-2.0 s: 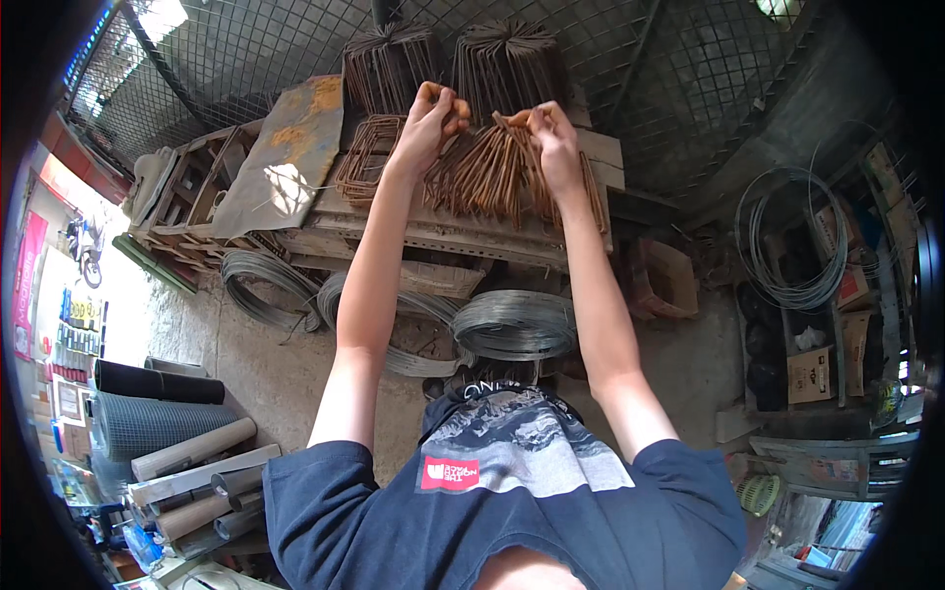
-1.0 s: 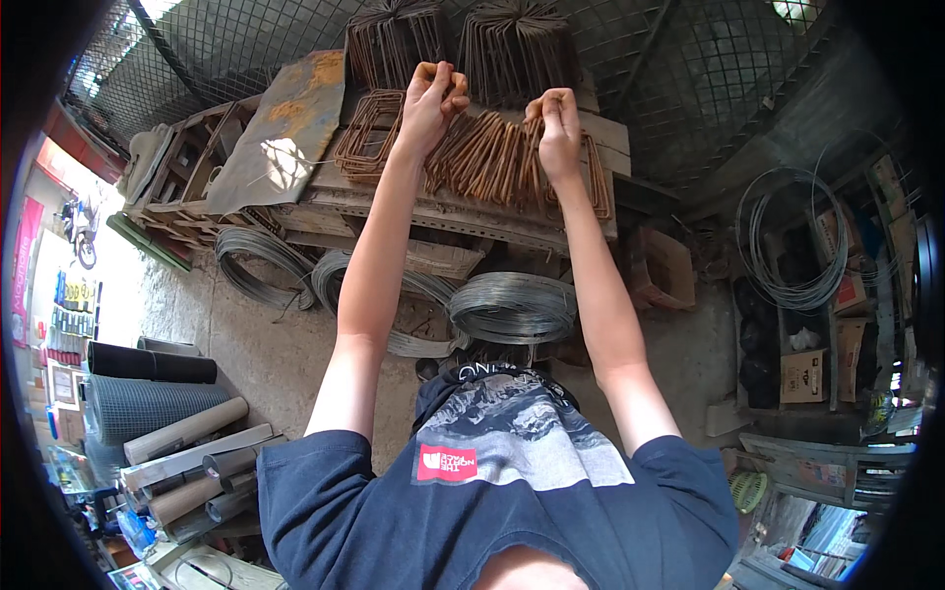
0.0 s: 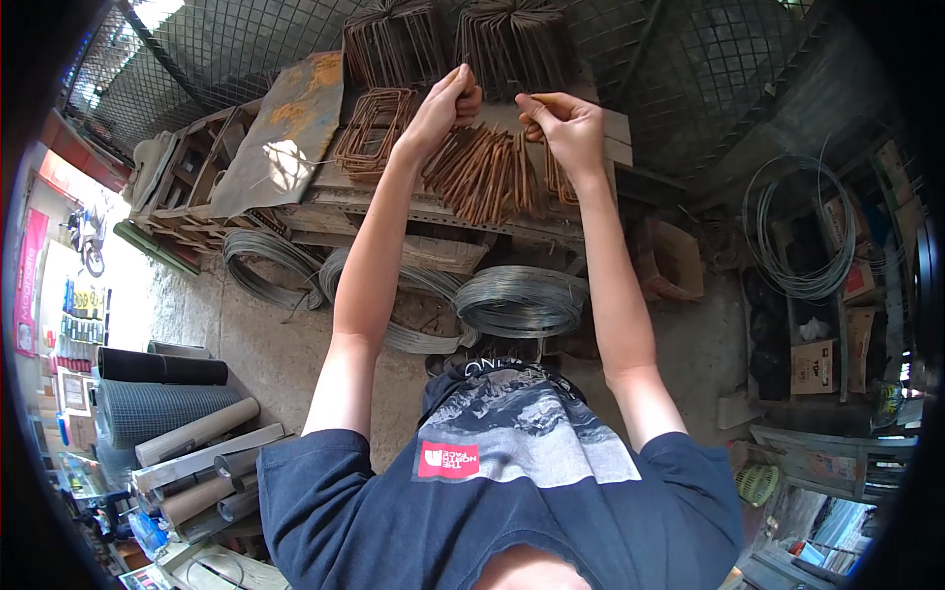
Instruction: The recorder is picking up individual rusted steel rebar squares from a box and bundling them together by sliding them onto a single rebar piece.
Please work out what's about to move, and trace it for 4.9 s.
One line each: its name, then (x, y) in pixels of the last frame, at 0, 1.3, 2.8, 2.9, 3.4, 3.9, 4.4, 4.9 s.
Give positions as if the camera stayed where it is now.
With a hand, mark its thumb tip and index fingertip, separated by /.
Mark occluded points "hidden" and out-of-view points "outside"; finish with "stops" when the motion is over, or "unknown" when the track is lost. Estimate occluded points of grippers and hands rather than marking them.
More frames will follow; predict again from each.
bundle of rusty rebar squares on a wire: (480, 173) (492, 157) (496, 160) (496, 159) stops
few rusty rebar squares: hidden (574, 160) (591, 79) (584, 63) (550, 99) (554, 96) (549, 89) (543, 116)
left hand: (464, 65)/(471, 94) (530, 101)/(504, 91) (526, 95)/(495, 83) (527, 94)/(498, 84) (527, 94)/(509, 85) stops
right hand: (522, 99)/(524, 101) (550, 169)/(574, 167) (615, 114)/(610, 112) (614, 107)/(607, 104) (599, 134)/(592, 126) (606, 133)/(598, 126) (604, 114)/(601, 117) (557, 123)/(560, 129)

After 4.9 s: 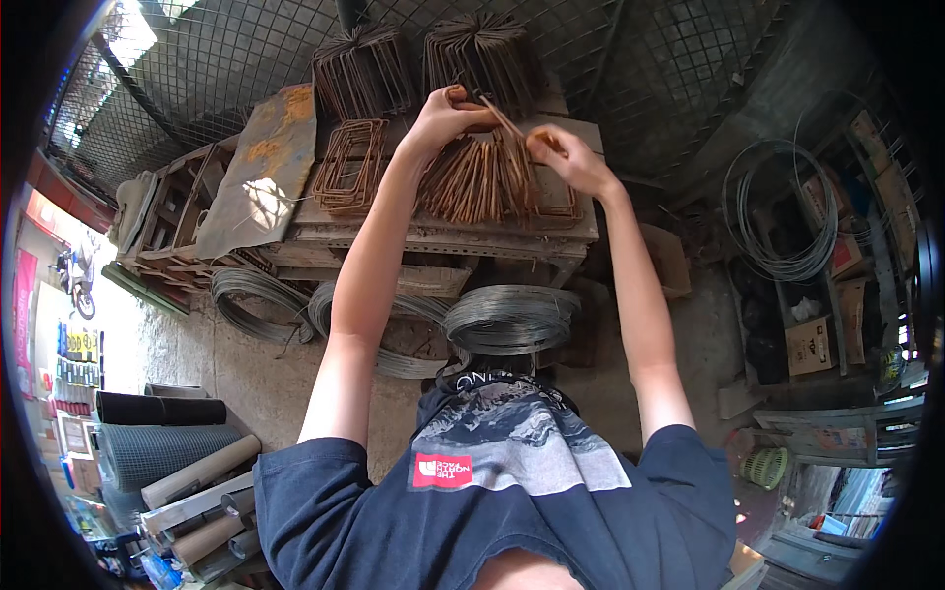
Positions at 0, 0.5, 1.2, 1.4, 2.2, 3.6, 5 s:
bundle of rusty rebar squares on a wire: (475, 177) (474, 180) (474, 186) (470, 192) (454, 209) (458, 207) (465, 204)
few rusty rebar squares: hidden hidden hidden hidden hidden (545, 170) (529, 130)
left hand: (493, 112)/(478, 107) (495, 120)/(473, 111) (477, 113)/(473, 109) (444, 98)/(441, 118) (447, 88)/(426, 115) (493, 139)/(473, 131) (504, 130)/(486, 127)
right hand: (527, 141)/(532, 147) (491, 100)/(488, 98) (490, 103)/(483, 101) (495, 114)/(487, 110) (486, 119)/(479, 119) (512, 178)/(536, 177) (594, 155)/(584, 147)

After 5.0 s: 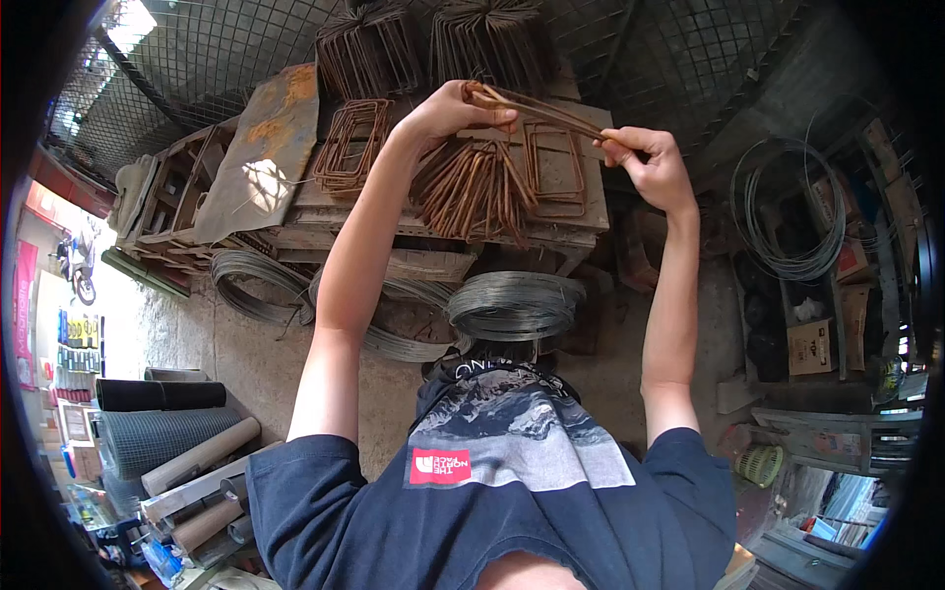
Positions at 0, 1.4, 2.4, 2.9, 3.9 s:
bundle of rusty rebar squares on a wire: (472, 189) (473, 184) (474, 187) (443, 186) (428, 177)
few rusty rebar squares: (542, 115) (515, 138) hidden hidden hidden
left hand: (515, 113)/(496, 110) (498, 121)/(490, 102) (479, 106)/(471, 107) unknown
right hand: (609, 143)/(598, 134) (494, 86)/(489, 79) (482, 73)/(473, 71) (472, 70)/(456, 68) (443, 63)/(436, 65)

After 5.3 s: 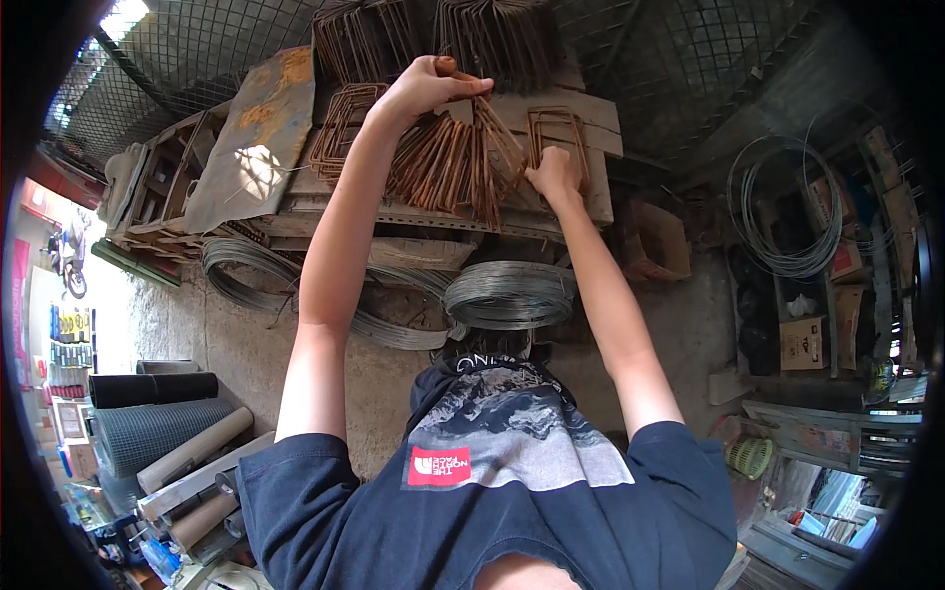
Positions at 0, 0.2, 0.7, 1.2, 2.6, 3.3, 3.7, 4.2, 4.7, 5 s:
bundle of rusty rebar squares on a wire: (450, 164) (456, 165) (459, 163) (460, 165) (460, 163) (462, 159) (465, 158) (467, 164) (478, 163) (466, 163)
few rusty rebar squares: (557, 145) (559, 144) (562, 144) (576, 84) (506, 115) (504, 122) hidden hidden hidden hidden
right hand: (524, 171)/(545, 168) (542, 167)/(547, 168) (549, 154)/(555, 157) (582, 111)/(575, 111) (481, 53)/(483, 51) (483, 47)/(481, 46) (478, 47)/(478, 46) (481, 55)/(481, 53) (531, 145)/(555, 146) (535, 162)/(550, 163)

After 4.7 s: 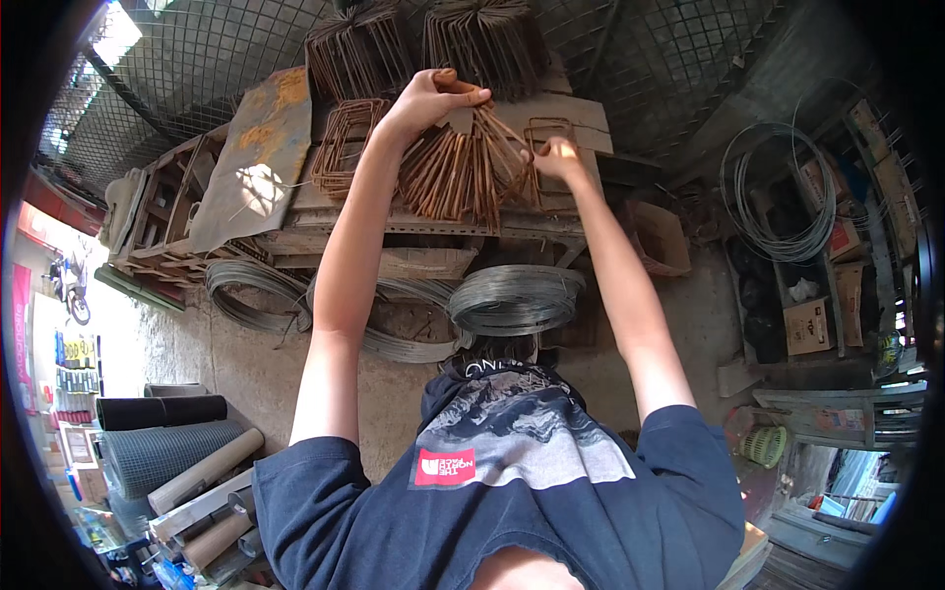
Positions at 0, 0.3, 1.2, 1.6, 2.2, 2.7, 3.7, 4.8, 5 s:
few rusty rebar squares: (552, 159) (543, 158) (551, 98) (548, 119) (557, 158) (546, 149) (542, 144) (514, 99) (519, 125)
right hand: (513, 153)/(537, 151) (519, 168)/(534, 167) (568, 103)/(566, 120) (568, 131)/(565, 148) (540, 135)/(547, 151) (529, 135)/(532, 148) (539, 111)/(532, 120) (557, 98)/(549, 98) (551, 142)/(543, 143)

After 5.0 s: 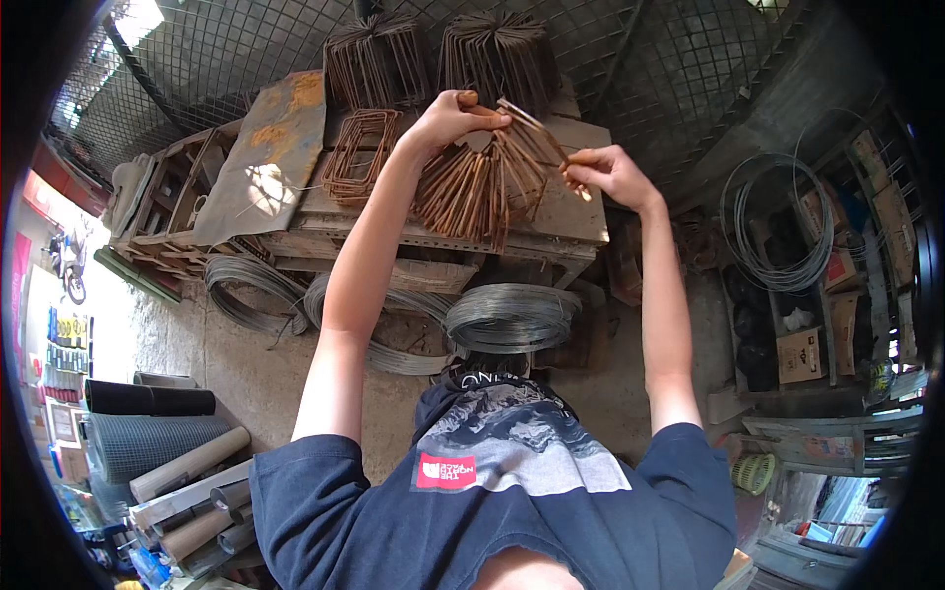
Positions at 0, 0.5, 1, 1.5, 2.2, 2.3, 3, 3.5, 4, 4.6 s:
bundle of rusty rebar squares on a wire: (477, 189) (478, 187) (473, 183) (476, 186) (480, 187) (475, 188) (483, 193) (523, 179) stops
few rusty rebar squares: (543, 146) (520, 140) hidden hidden hidden hidden hidden hidden hidden hidden
left hand: (505, 118)/(484, 118) (507, 124)/(487, 121) (482, 104)/(473, 117) (482, 107)/(488, 111) (478, 95)/(475, 116) (460, 91)/(473, 114) (468, 63)/(445, 99) (501, 49)/(484, 77) (480, 61)/(464, 87) (492, 59)/(473, 85)
right hand: (572, 166)/(563, 166) (502, 89)/(499, 87) (507, 88)/(508, 93) (506, 91)/(506, 94) (514, 85)/(511, 87) (515, 83)/(510, 87) (528, 94)/(513, 94) (582, 76)/(569, 71) (561, 69)/(546, 67) (545, 118)/(564, 96)

